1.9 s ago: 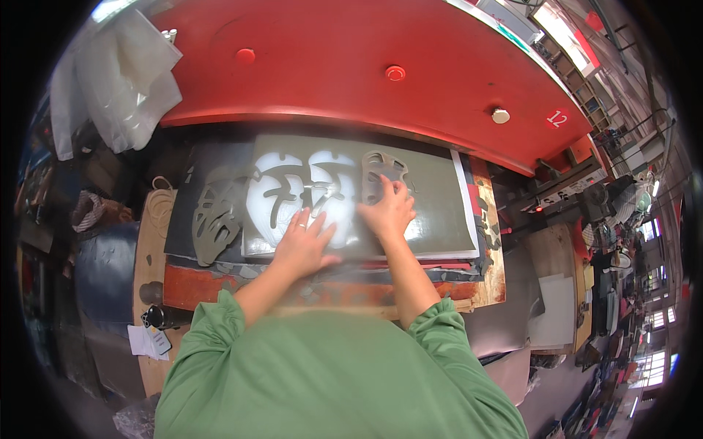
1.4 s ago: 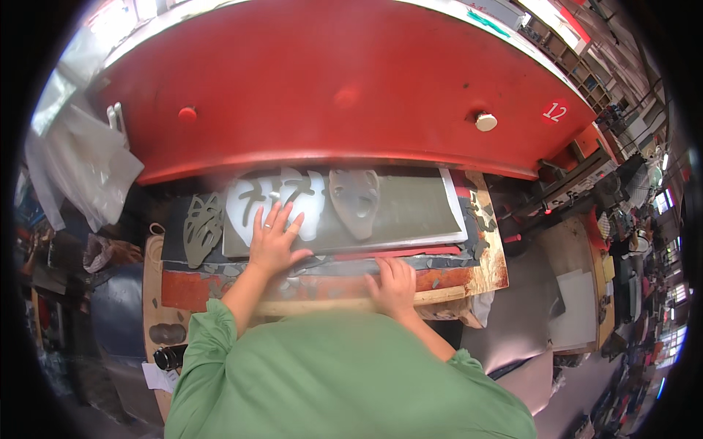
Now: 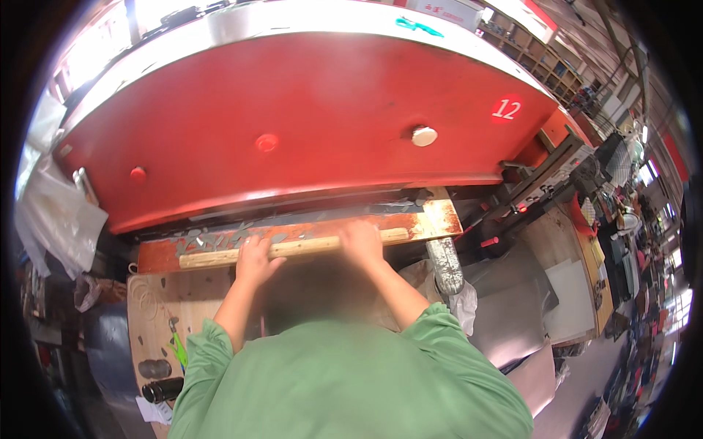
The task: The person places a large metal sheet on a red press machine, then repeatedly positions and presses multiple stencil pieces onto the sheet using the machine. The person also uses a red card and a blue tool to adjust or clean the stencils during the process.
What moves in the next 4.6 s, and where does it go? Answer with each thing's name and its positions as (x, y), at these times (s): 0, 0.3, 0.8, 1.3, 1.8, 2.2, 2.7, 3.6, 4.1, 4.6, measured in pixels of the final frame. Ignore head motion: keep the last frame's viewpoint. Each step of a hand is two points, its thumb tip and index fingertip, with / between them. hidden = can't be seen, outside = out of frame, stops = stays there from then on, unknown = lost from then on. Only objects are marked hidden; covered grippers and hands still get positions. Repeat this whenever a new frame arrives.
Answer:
metal cutting die: (326, 265) (326, 265) (326, 265) (326, 265) (326, 265) (326, 254) (357, 257) (363, 258) (360, 259) (395, 244)
sliding press table with wooden handle: (299, 223) (299, 239) (306, 286) stops
olive perforated cutout piece: hidden hidden hidden hidden hidden hidden hidden (341, 275) (305, 273) (306, 272)
left hand: (281, 262)/(269, 248) (288, 302)/(276, 287) (286, 330)/(279, 315) (297, 342)/(287, 323) (297, 341)/(291, 321) (300, 339)/(292, 315) (301, 338)/(291, 311) (335, 277)/(336, 274) (274, 265)/(275, 268) (277, 268)/(277, 273)
right hand: (340, 233)/(350, 236) (353, 272)/(361, 273) (346, 253)/(344, 240) (369, 330)/(368, 311) (359, 293)/(357, 281) (290, 301)/(315, 262) (332, 268)/(339, 243) (352, 266)/(352, 244) (358, 264)/(348, 252) (404, 244)/(382, 237)

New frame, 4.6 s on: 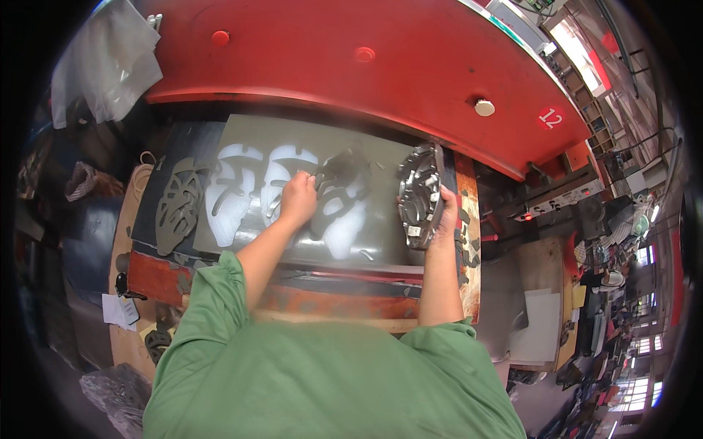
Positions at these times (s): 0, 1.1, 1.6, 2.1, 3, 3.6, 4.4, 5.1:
metal cutting die: (422, 196) (400, 189) (398, 191) (400, 189) (402, 188) stops
olive perforated cutout piece: (338, 191) (340, 199) (333, 198) (346, 193) (296, 200) (299, 200) (321, 213) (245, 203)
left hand: (313, 178)/(310, 184) (335, 168)/(331, 172) (316, 159)/(318, 166) (355, 226)/(348, 218) (280, 197)/(281, 200) (351, 151)/(344, 138) (386, 187)/(377, 180) (247, 85)/(235, 68)
right hand: (441, 189)/(422, 178) (383, 208)/(410, 187) (382, 207)/(409, 186) (383, 205)/(411, 185) stops

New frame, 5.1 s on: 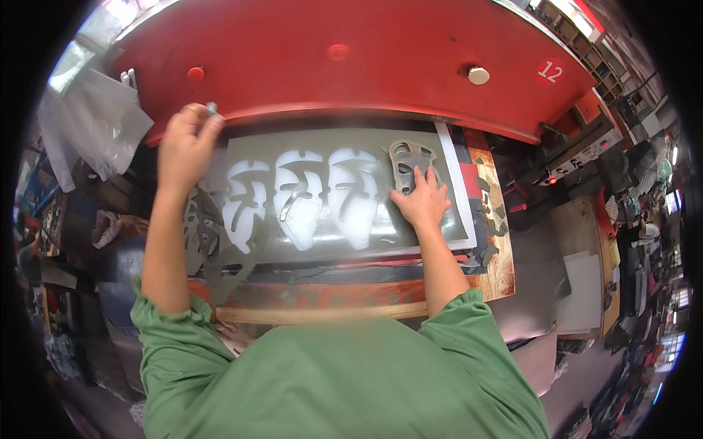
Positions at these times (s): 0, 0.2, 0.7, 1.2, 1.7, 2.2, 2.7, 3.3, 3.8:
metal cutting die: (413, 173) (415, 171) (435, 180) (413, 173) (420, 171) (418, 169) (417, 181) hidden hidden
sliding press table with wooden handle: (337, 225) (337, 225) (337, 225) (337, 225) (337, 225) (337, 225) (344, 219) (330, 183) (338, 179)
left hand: (220, 119)/(205, 106) (304, 177)/(299, 152) (400, 227)/(406, 203) (326, 261)/(325, 228) (327, 248)/(326, 220) (331, 241)/(330, 214) (321, 229)/(319, 201) (308, 218)/(296, 200) (300, 208)/(288, 193)
right hand: (396, 196)/(419, 168) (398, 194)/(423, 168) (422, 176)/(444, 164) (400, 200)/(420, 171) (404, 192)/(427, 169) (402, 188)/(424, 168) (390, 261)/(400, 259) (451, 102)/(449, 104) (379, 191)/(386, 191)

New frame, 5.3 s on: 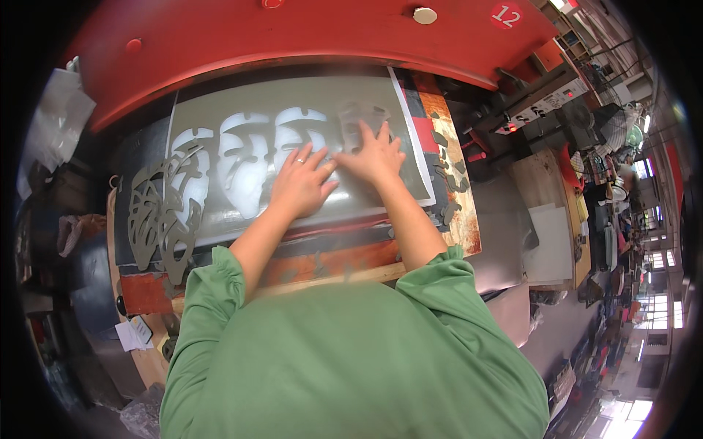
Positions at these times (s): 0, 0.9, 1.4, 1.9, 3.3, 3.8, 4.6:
metal cutting die: (366, 134) (418, 134) (413, 137) (408, 137) (415, 134) (426, 135) (435, 158)
olive perforated cutout piece: hidden (412, 136) (403, 134) (378, 139) (345, 137) (338, 141) (357, 145)
left hand: (334, 183)/(336, 161) (330, 180)/(332, 158) (410, 170)/(389, 154) (358, 139)/(353, 143) (313, 132)/(323, 140) (307, 139)/(314, 147) (333, 146)/(324, 148)
right hand: (337, 158)/(365, 123) (431, 114)/(414, 115) (423, 114)/(403, 115) (411, 115)/(397, 116) (423, 112)/(410, 114) (447, 119)/(426, 110) (388, 129)/(391, 110)

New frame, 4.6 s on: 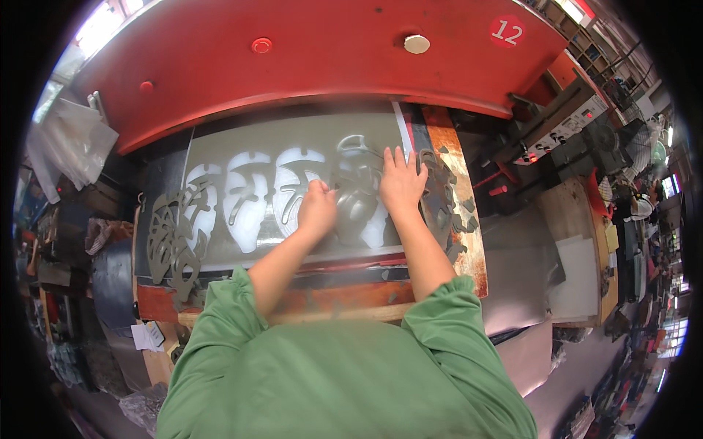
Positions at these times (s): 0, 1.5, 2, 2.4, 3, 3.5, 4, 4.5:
metal cutting die: (438, 200) (440, 194) (443, 184) (465, 185) (460, 198) stops
olive perforated cutout piece: (188, 248) (188, 248) (190, 225) (186, 227) (182, 230) (100, 201) (86, 204) (170, 215)
left hand: (332, 189)/(325, 190) (299, 220)/(291, 207) (211, 238)/(198, 233) (206, 251)/(183, 245) (207, 244)/(168, 228) (131, 193)/(92, 203) (83, 205)/(73, 213) (189, 238)/(169, 223)
right hand: (389, 170)/(393, 150) (404, 171)/(416, 161) (423, 198)/(448, 177) (459, 197)/(476, 179) (358, 207)/(367, 179) (357, 206)/(367, 180) (359, 206)/(368, 181) (360, 211)/(372, 183)

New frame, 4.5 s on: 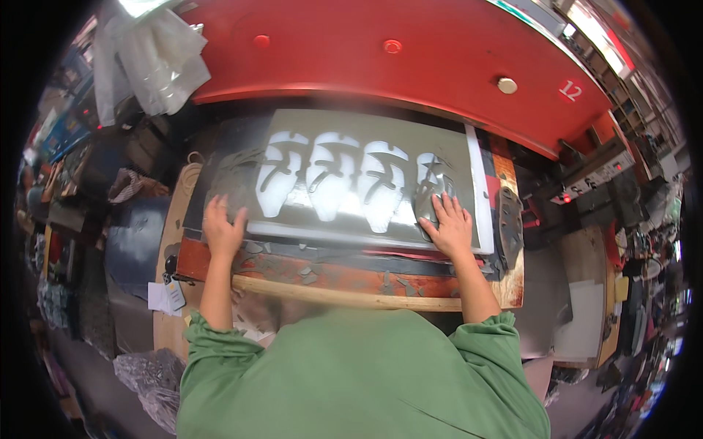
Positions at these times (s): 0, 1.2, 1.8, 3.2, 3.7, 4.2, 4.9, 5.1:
large glossy olive sheet: (366, 176) (374, 176) (380, 172) (367, 176) (375, 176) stops
olive perforated cutout piece: (435, 195) (451, 195) (457, 196) (450, 199) stops
left hand: (246, 212)/(226, 193) (283, 233)/(284, 220) (270, 202)/(271, 198) (270, 224)/(262, 216) (263, 215)/(259, 219) (268, 212)/(262, 219) (267, 208)/(262, 214) (263, 206)/(257, 213)
right hand: (422, 221)/(436, 197) (445, 217)/(455, 193) (448, 223)/(455, 198) (408, 251)/(420, 234) (422, 244)/(420, 249) (423, 235)/(415, 249) (413, 235)/(406, 237) (409, 234)/(402, 242)

